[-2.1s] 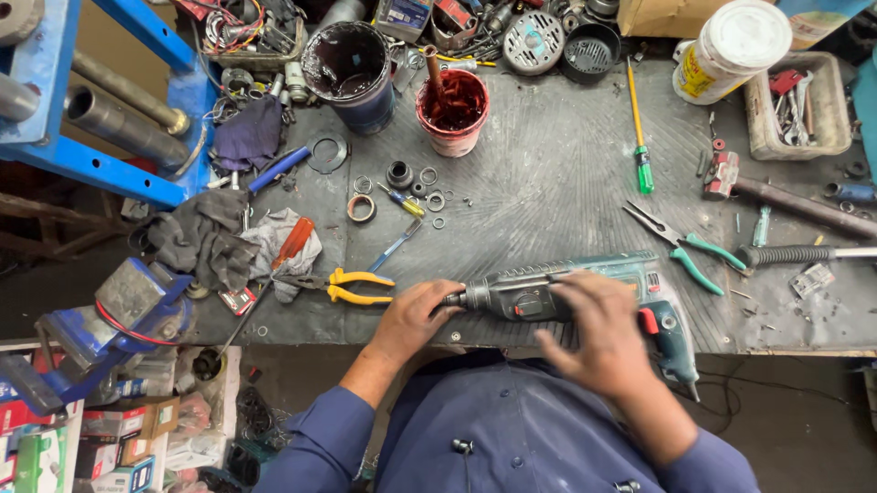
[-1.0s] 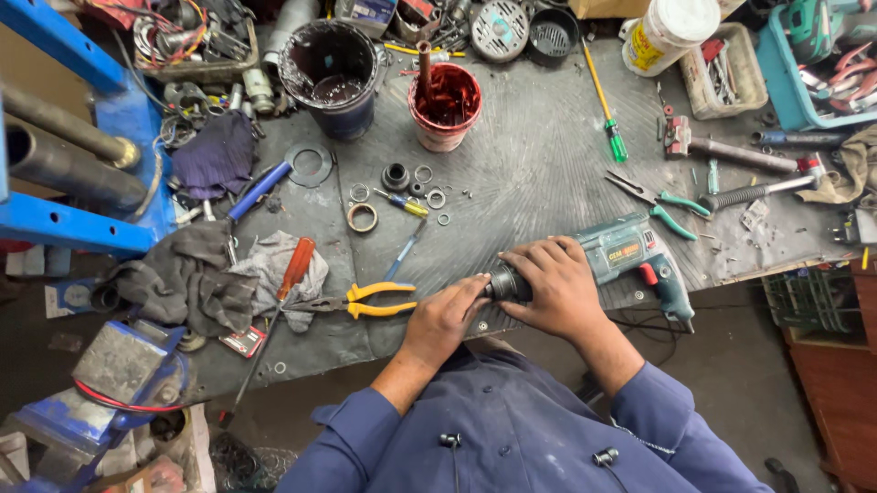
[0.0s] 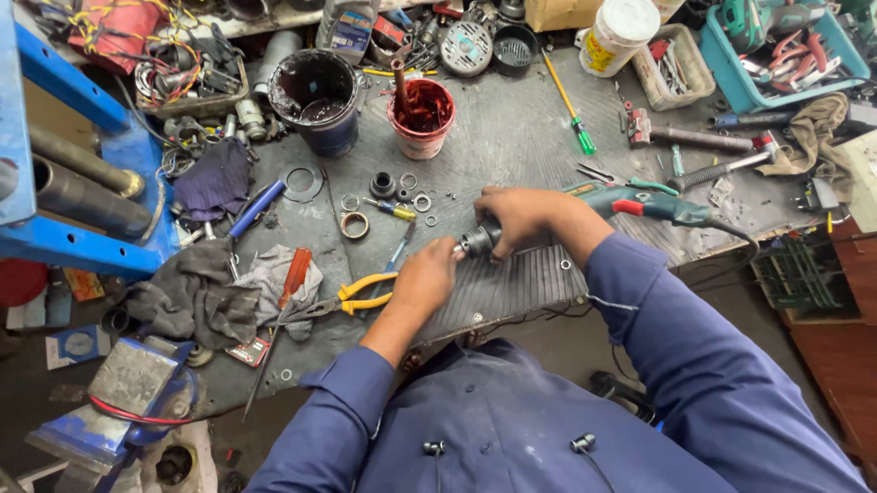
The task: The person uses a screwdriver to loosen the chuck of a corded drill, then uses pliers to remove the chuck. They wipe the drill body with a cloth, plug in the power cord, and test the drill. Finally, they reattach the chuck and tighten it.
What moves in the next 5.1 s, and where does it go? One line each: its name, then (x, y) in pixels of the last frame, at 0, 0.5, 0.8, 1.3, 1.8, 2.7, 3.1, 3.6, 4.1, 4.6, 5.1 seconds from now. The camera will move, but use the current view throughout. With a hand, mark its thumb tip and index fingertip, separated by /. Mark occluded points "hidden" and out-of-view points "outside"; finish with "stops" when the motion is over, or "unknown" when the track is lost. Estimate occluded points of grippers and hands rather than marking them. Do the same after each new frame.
teal and black corded drill: (565, 215) (565, 197) (563, 202) (576, 246) (569, 268) (571, 280) (572, 281) (565, 264) (573, 239) (622, 212) (637, 207)
left hand: (464, 248)/(456, 244) (462, 218)/(456, 233) (462, 222)/(452, 242) (467, 272)/(459, 259) (475, 292)/(464, 270) (477, 307)/(482, 286) (479, 305)/(484, 288) (479, 288)/(474, 270) (449, 277)/(438, 265) (449, 275)/(441, 270) (439, 274)/(432, 270)
right hand: (495, 267)/(476, 223) (450, 184)/(474, 165) (467, 160)/(489, 155) (494, 281)/(515, 222) (510, 301)/(532, 256) (510, 317)/(541, 301) (510, 318)/(540, 303) (512, 296)/(531, 270) (517, 276)/(511, 219) (700, 206)/(636, 163) (707, 199)/(641, 185)

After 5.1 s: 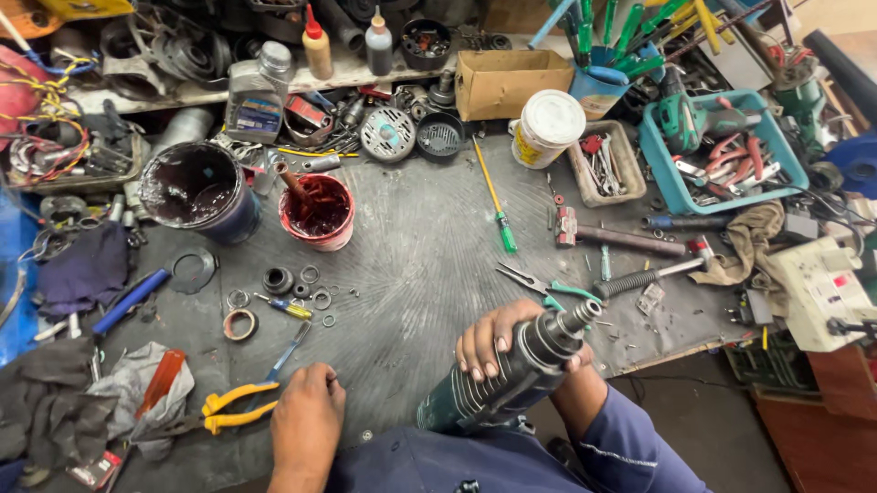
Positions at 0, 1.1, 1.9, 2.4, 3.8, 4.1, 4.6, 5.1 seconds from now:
teal and black corded drill: (504, 373) (435, 332) (456, 312) (469, 306) (442, 366) (439, 378) (442, 379) (444, 385)
left hand: (334, 383)/(326, 378) (381, 339)/(338, 323) (399, 319)/(357, 307) (404, 344)/(368, 333) (408, 362)/(354, 378) (401, 376)/(343, 394) (406, 374)/(355, 393) (402, 381)/(344, 388)
right hand: (581, 371)/(508, 349) (419, 334)/(404, 285) (493, 243)/(424, 265) (451, 209)/(442, 282) (375, 315)/(410, 332) (367, 333)/(397, 350) (375, 326)/(400, 345) (367, 343)/(381, 367)

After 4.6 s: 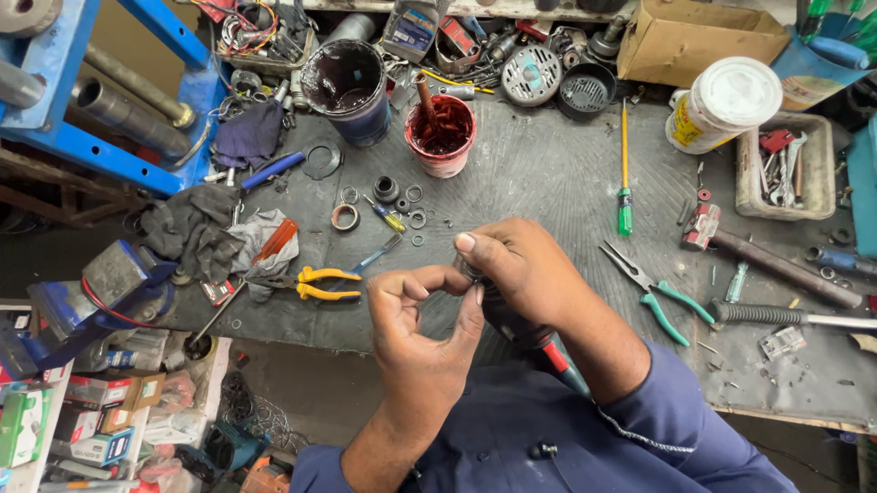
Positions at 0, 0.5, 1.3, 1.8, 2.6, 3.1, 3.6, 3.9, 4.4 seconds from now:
teal and black corded drill: (513, 318) (513, 323) (517, 311) (524, 302) (526, 305) (526, 309) (527, 294) (538, 282) (549, 275)
left hand: (480, 296)/(428, 291) (474, 300)/(420, 281) (475, 289)/(430, 283) (488, 277)/(452, 268) (489, 279)/(460, 270) (489, 282)/(463, 267) (480, 264)/(457, 252) (323, 282)/(338, 253) (344, 302)/(325, 254)
right hand: (465, 241)/(482, 273) (453, 252)/(458, 286) (476, 232)/(497, 264) (488, 222)/(509, 252) (490, 221)/(484, 262) (485, 224)/(499, 256) (511, 211)/(492, 254) (546, 182)/(516, 247) (590, 172)/(540, 221)

